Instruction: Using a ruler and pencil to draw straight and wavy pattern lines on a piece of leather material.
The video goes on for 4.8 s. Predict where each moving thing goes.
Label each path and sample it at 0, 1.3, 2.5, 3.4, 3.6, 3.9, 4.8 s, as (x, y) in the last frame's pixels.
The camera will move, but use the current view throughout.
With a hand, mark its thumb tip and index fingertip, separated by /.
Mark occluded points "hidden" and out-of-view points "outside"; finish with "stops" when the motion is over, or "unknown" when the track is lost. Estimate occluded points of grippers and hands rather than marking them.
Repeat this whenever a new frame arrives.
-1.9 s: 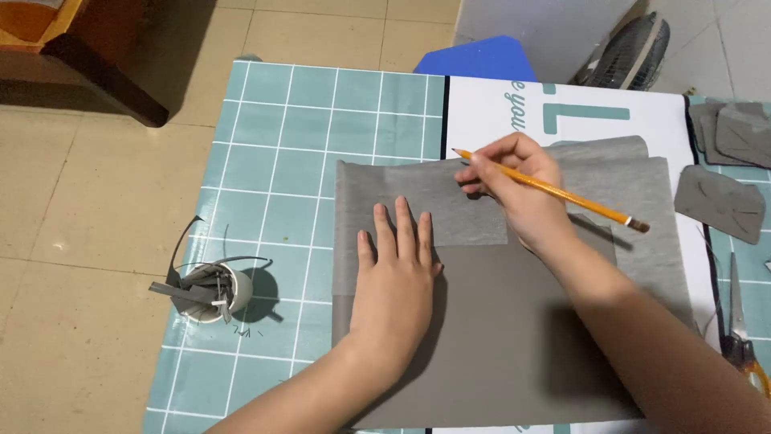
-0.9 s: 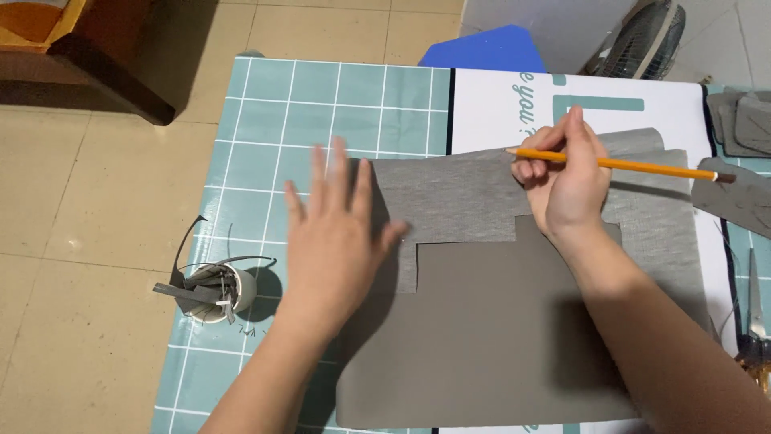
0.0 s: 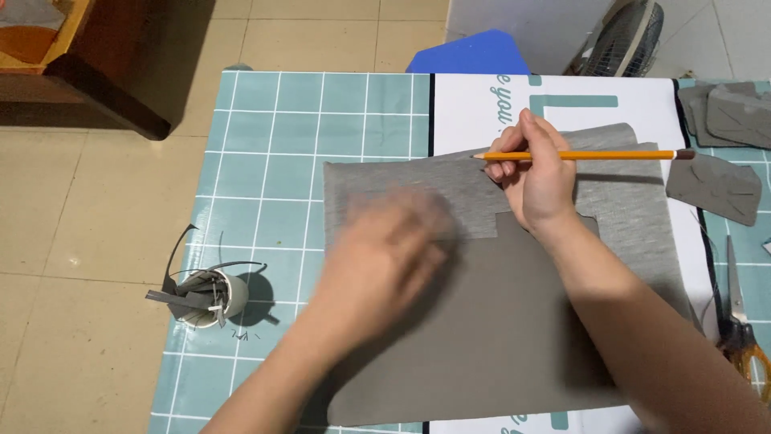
orange pencil: (583, 156) (705, 168) hidden hidden hidden (585, 321) (535, 296)
translucent blue ruler: hidden outside hidden hidden outside (548, 276) (501, 259)
left hand: (438, 256)/(445, 229) (444, 301)/(465, 249) (438, 298)/(466, 252) (385, 212)/(390, 214) (341, 174)/(355, 200) (356, 184)/(357, 195) (77, 216)/(108, 213)
right hand: (525, 114)/(515, 154) (640, 90)/(617, 102) unknown

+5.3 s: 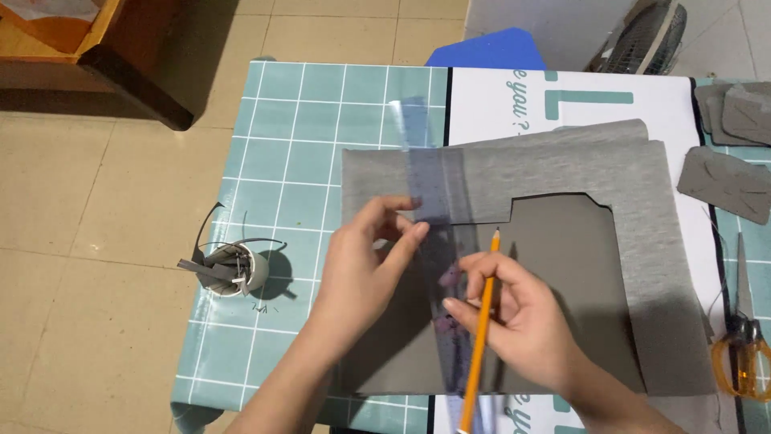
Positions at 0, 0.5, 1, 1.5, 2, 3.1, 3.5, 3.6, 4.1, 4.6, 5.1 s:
orange pencil: (482, 332) (485, 260) (491, 271) (601, 225) (584, 234) (493, 248) stops
translucent blue ruler: (443, 268) (405, 271) (403, 260) (404, 258) (403, 267) stops
left hand: (422, 231)/(418, 211) (397, 214)/(387, 209) (412, 248)/(410, 180) (414, 261)/(408, 192) (413, 262)/(403, 192) (414, 264)/(405, 194) (412, 267)/(389, 220) (412, 266)/(390, 221) (413, 267)/(392, 221) (412, 267)/(390, 218) (413, 265)/(384, 227)
right hand: (454, 309)/(478, 302) (463, 245)/(476, 238) (459, 246)/(480, 241) (562, 194)/(578, 198) (540, 204)/(564, 212) (463, 246)/(481, 226) stops

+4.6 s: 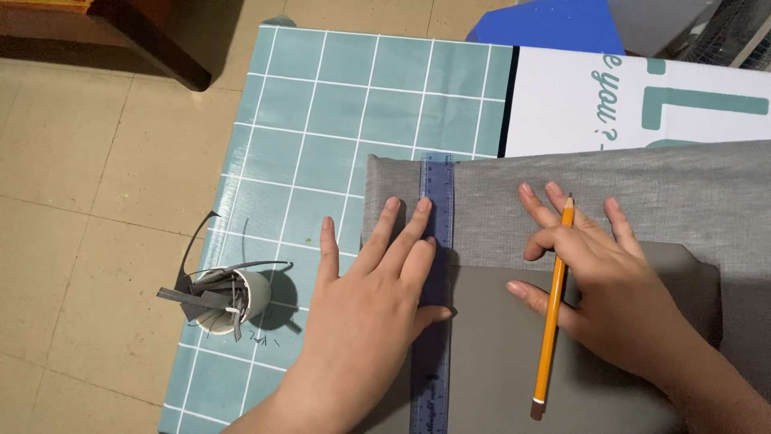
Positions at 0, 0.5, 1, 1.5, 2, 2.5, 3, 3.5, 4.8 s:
translucent blue ruler: (434, 321) (434, 321) (431, 333) (431, 340) (439, 314) (450, 314) (455, 320) (446, 326) (434, 308)
left hand: (443, 313)/(420, 253) (444, 313)/(412, 267) (440, 322)/(413, 267) (425, 311)/(430, 248) (436, 294)/(430, 236) (443, 292)/(440, 235) (446, 292)/(447, 235) (436, 303)/(436, 243) (436, 276)/(435, 206)
right hand: (514, 295)/(541, 271) (514, 294)/(541, 270) (514, 293)/(540, 275) (512, 293)/(536, 272) (510, 287)/(537, 268) (512, 286)/(539, 268) (518, 283)/(537, 216) (513, 289)/(533, 266) (513, 290)/(536, 276)

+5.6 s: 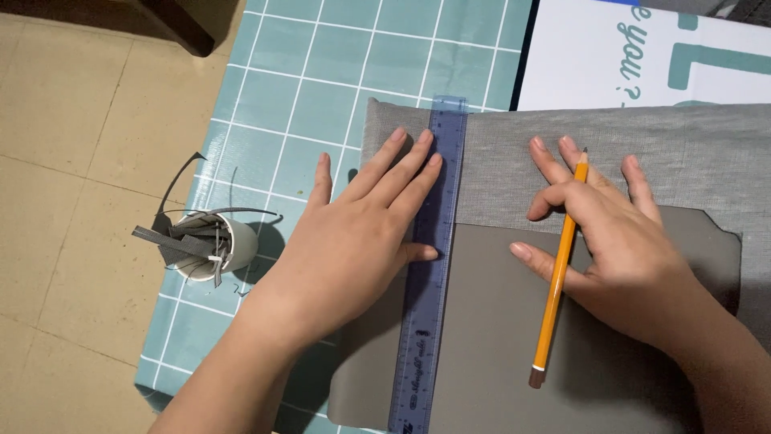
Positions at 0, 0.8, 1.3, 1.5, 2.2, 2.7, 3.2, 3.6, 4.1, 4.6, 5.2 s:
orange pencil: (560, 266) (561, 266) (561, 267) (561, 267) (561, 267) (561, 267) (559, 267) (547, 275) stops
translucent blue ruler: (430, 263) (430, 273) (430, 275) (430, 276) (432, 276) (432, 277) (431, 280) (431, 279) (434, 282) (418, 262) (284, 218)
left hand: (432, 251)/(435, 158) (431, 263)/(434, 170) (430, 266)/(434, 172) (431, 269)/(434, 173) (434, 268)/(434, 172) (433, 272)/(435, 176) (431, 272)/(434, 177) (434, 270)/(436, 177) (508, 280)/(421, 205) (423, 218)/(428, 188) (62, 271)/outside

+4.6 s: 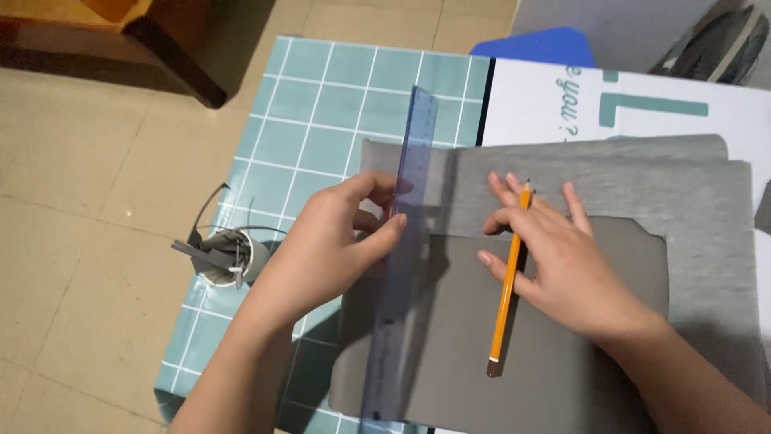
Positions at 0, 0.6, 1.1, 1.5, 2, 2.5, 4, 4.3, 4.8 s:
orange pencil: (511, 276) (510, 274) (565, 254) (560, 254) (556, 253) stops
translucent blue ruler: (401, 259) (302, 210) (464, 272) (452, 270) (415, 289) (417, 279) (419, 299) stops
left hand: (403, 223)/(408, 202) (164, 238)/(84, 224) (446, 312)/(451, 318) (459, 270)/(462, 192) (423, 290)/(428, 202) (420, 283)/(427, 197) (423, 288)/(416, 210) stops
right hand: (480, 260)/(494, 248) (479, 258)/(495, 243) (539, 200)/(554, 214) (533, 205)/(547, 218) (527, 207)/(542, 217) stops

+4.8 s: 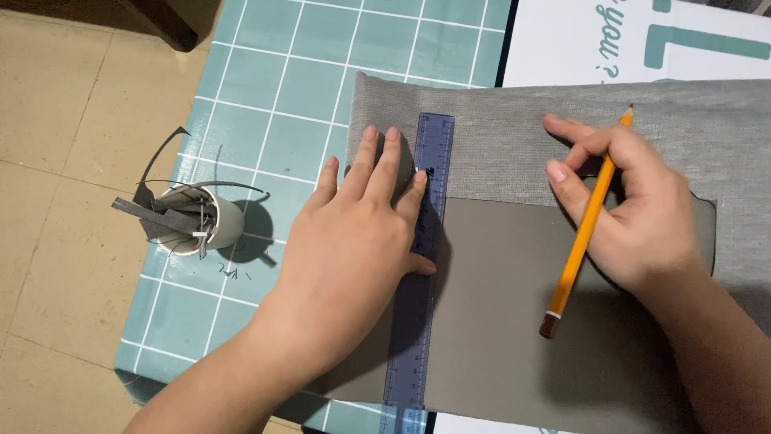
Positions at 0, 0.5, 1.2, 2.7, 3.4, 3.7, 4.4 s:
orange pencil: (590, 218) (586, 221) (575, 230) (585, 220) (616, 220) outside (761, 212)
right hand: (554, 169)/(571, 175) (554, 173)/(567, 174) (546, 181)/(561, 186) (552, 174)/(567, 178) (592, 151)/(602, 155) outside (739, 116)/(741, 121)

